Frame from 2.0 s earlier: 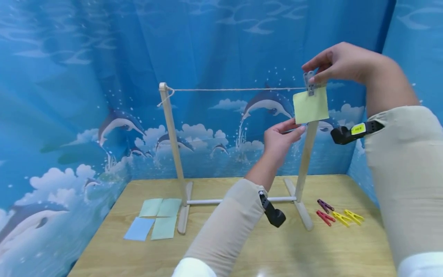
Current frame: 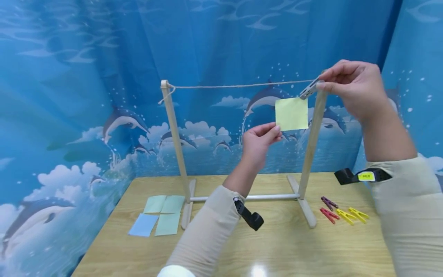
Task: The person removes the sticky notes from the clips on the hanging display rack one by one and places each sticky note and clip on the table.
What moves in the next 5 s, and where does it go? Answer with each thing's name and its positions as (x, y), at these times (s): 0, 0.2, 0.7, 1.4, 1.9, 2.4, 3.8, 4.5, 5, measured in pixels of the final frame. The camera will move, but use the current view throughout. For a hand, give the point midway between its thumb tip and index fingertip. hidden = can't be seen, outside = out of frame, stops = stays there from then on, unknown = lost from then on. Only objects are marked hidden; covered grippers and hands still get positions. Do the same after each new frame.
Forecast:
yellow sticky note: (291, 114) (288, 115) (283, 122) (265, 133) (253, 134) (238, 143) (189, 175) (172, 190) (162, 197)
pale gray-blue clothespin: (310, 88) (305, 96) (294, 112) (280, 126) (284, 133) (286, 147) (324, 174) (334, 193) (340, 202)
left hand: (279, 124) (276, 126) (271, 131) (252, 141) (240, 144) (225, 152) (176, 183) (160, 200) (149, 206)
right hand: (319, 79) (312, 87) (300, 106) (288, 124) (293, 133) (293, 148) (331, 177) (340, 196) (343, 205)

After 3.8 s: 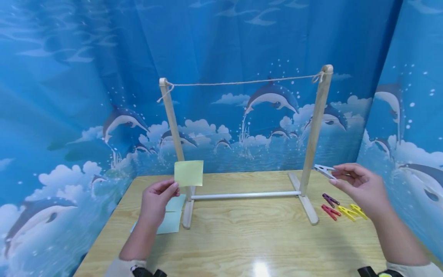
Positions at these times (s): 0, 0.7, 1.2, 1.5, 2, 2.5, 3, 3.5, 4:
yellow sticky note: (189, 173) (172, 189) (163, 196) (154, 199) (140, 201) (132, 208) (129, 209) (131, 209) (132, 210)
pale gray-blue clothespin: (325, 171) (335, 190) (341, 200) (345, 205) (347, 211) (349, 217) (349, 220) (346, 220) (349, 223)
left hand: (177, 181) (161, 199) (150, 205) (141, 208) (129, 211) (119, 217) (115, 220) (118, 218) (119, 220)
right hand: (332, 174) (341, 193) (345, 202) (348, 208) (349, 217) (351, 221) (355, 223) (351, 222) (354, 225)

